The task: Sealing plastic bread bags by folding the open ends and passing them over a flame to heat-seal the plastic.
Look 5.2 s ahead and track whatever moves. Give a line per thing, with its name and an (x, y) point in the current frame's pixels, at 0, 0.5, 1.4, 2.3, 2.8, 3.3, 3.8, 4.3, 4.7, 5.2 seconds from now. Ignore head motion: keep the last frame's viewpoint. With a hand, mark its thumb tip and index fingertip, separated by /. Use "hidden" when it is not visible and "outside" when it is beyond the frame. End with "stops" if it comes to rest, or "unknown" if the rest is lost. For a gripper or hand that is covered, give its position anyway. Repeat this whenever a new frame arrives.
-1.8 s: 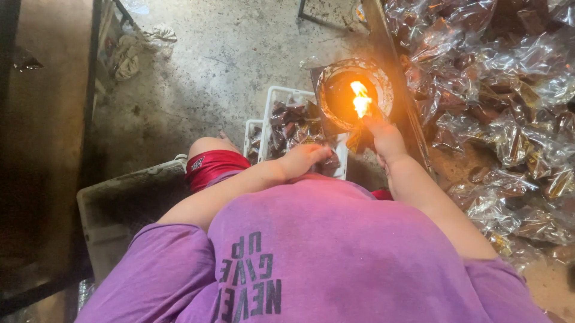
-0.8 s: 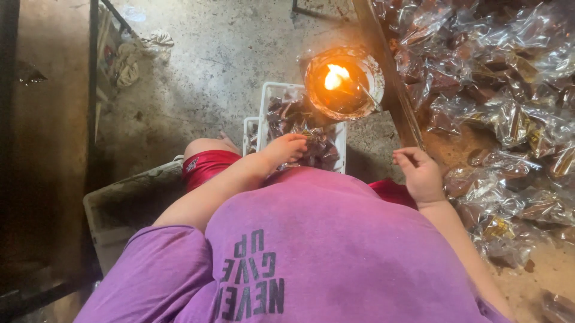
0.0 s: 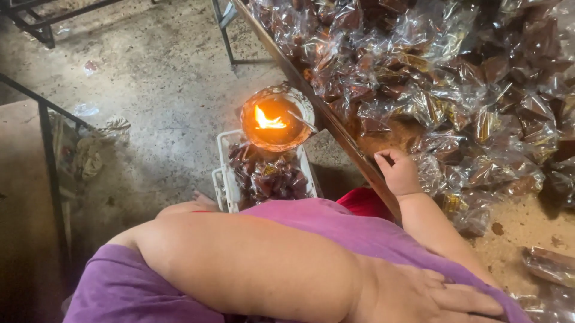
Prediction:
clear bag of brown bread: hidden hidden hidden hidden (394, 80) (413, 126) (472, 135) (307, 152) (294, 170) (293, 178)
left hand: outside outside (403, 297)/(392, 287) (205, 241)/(183, 233) (202, 223)/(188, 218) (240, 217)/(234, 221) (227, 219)/(222, 221) (289, 161)/(293, 153) (291, 169)/(290, 162) (286, 170)/(284, 164)
right hand: (377, 156)/(376, 155) (374, 155)/(372, 155) (373, 157)/(371, 156) (386, 66)/(417, 40) (397, 94)/(408, 83) (400, 137)/(416, 127) (465, 124)/(469, 127) (312, 166)/(311, 145) (314, 167)/(315, 167) (307, 180)/(310, 178)

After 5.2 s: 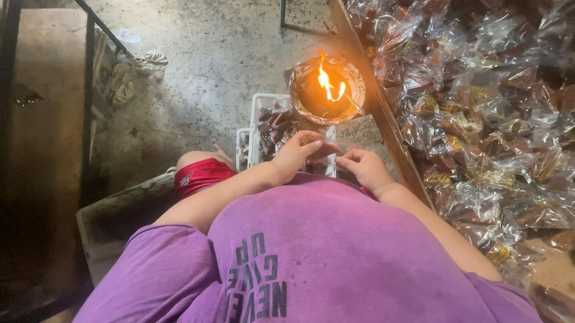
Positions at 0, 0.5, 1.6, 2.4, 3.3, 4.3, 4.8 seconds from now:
clear bag of brown bread: (323, 151) (317, 150) (318, 141) (319, 146) (312, 140) hidden hidden
clear bag of brown bread: hidden hidden hidden hidden (456, 148) (508, 135) (366, 131)
left hand: (320, 141)/(318, 135) (321, 142)/(319, 139) (326, 155)/(319, 143) (317, 146)/(317, 153) (311, 147)/(309, 146) (309, 151)/(312, 152) (322, 146)/(330, 140)
right hand: (339, 156)/(341, 155) (342, 147)/(339, 144) (346, 116)/(344, 114) (329, 127)/(330, 132) (443, 156)/(460, 148) (513, 146)/(515, 144) (379, 144)/(379, 131)

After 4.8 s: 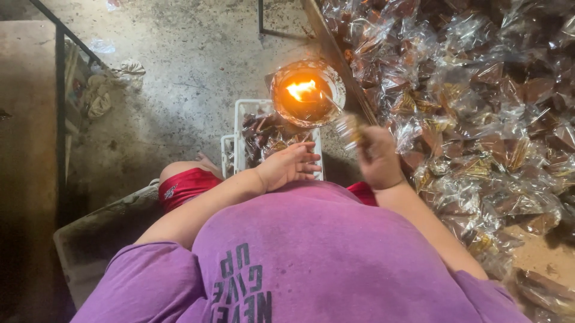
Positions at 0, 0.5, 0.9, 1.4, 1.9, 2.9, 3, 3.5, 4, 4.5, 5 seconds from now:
clear bag of brown bread: (350, 133) (306, 161) (307, 155) (305, 155) (313, 153) (302, 156) (294, 155) (283, 147) (283, 147) (283, 147) hidden
left hand: (308, 149)/(316, 143) (306, 156)/(304, 151) (298, 148)/(298, 144) (311, 167)/(310, 156) (281, 131)/(289, 118) (305, 159)/(301, 141) (294, 154)/(289, 146) (267, 146)/(265, 141) (247, 152)/(243, 151) (232, 165)/(212, 163) (210, 169)/(201, 159)
right hand: (364, 144)/(363, 132) (326, 152)/(338, 120) (325, 149)/(325, 153) (305, 148)/(303, 143) (308, 143)/(310, 143) (314, 154)/(315, 159) (320, 148)/(318, 156) (334, 166)/(332, 168) (405, 144)/(415, 136) (407, 143)/(415, 139) (383, 157)/(410, 140)

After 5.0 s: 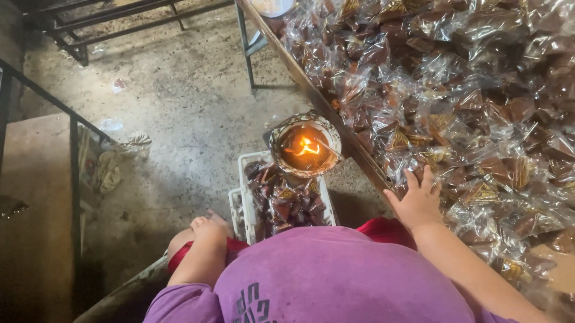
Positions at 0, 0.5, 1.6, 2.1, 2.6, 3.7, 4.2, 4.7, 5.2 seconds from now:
clear bag of brown bread: hidden hidden hidden hidden hidden (447, 156) (345, 191) (338, 205) (329, 199)
left hand: (219, 229)/(209, 220) (216, 213)/(207, 203) (237, 232)/(210, 210) (235, 231)/(234, 234) (245, 235)/(214, 220) (237, 232)/(234, 228) (333, 201)/(330, 187) (339, 200)/(336, 196) (318, 188)/(328, 184)
right hand: (384, 195)/(407, 173) (383, 190)/(405, 172) (381, 191)/(402, 172) (384, 193)/(405, 174) (384, 194)/(406, 176) (434, 160)/(445, 163) (355, 191)/(355, 165) (342, 188)/(344, 191) (343, 191)/(344, 190)

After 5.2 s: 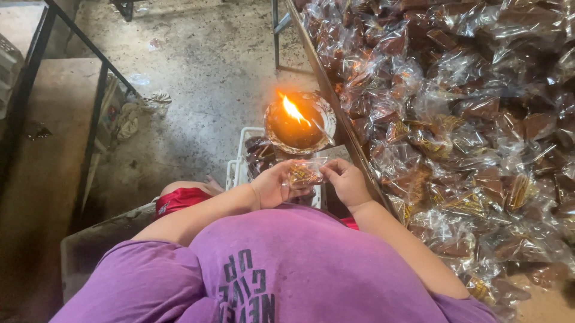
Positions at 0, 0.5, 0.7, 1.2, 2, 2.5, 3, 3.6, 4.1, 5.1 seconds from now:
clear bag of brown bread: (305, 174) (304, 177) (306, 178) (304, 177) (305, 166) (307, 183) (301, 179) (313, 183) (302, 156) (300, 180)
left hand: (295, 160)/(308, 160) (297, 168)/(294, 167) (299, 168)/(294, 169) (296, 165)/(294, 158) (311, 157)/(315, 168) (311, 182)/(306, 160) (299, 172)/(293, 165) (314, 198)/(314, 175) (308, 153)/(309, 160) (305, 177)/(293, 167)
right hand: (321, 169)/(322, 169) (319, 172)/(316, 154) (322, 172)/(347, 141) (321, 169)/(322, 176) (338, 156)/(334, 154) (316, 176)/(316, 178) (346, 155)/(347, 143) (323, 168)/(327, 176) (347, 154)/(343, 156) (363, 145)/(368, 140)

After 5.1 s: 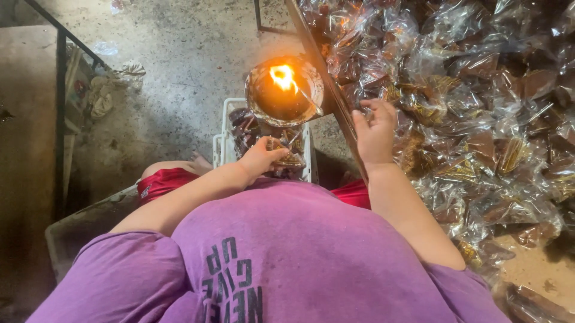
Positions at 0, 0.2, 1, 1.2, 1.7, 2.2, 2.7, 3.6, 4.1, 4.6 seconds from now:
clear bag of brown bread: hidden hidden hidden hidden (395, 104) (395, 102) (419, 102) (374, 106) (294, 133) (292, 149)
left hand: (290, 153)/(279, 142) (284, 151)/(274, 143) (282, 157)/(280, 153) (279, 155)/(278, 152) (237, 162)/(228, 162) (165, 173)/(158, 179) (165, 175)/(164, 178) (245, 158)/(254, 145) (302, 146)/(302, 137) (292, 155)/(285, 138)
right hand: (351, 115)/(356, 109) (355, 120)/(371, 111) (361, 118)/(379, 100) (369, 115)/(379, 104) (384, 111)/(393, 106) (384, 109)/(402, 103) (435, 112)/(440, 117) (370, 112)/(388, 101) (309, 143)/(306, 123) (311, 138)/(324, 110)

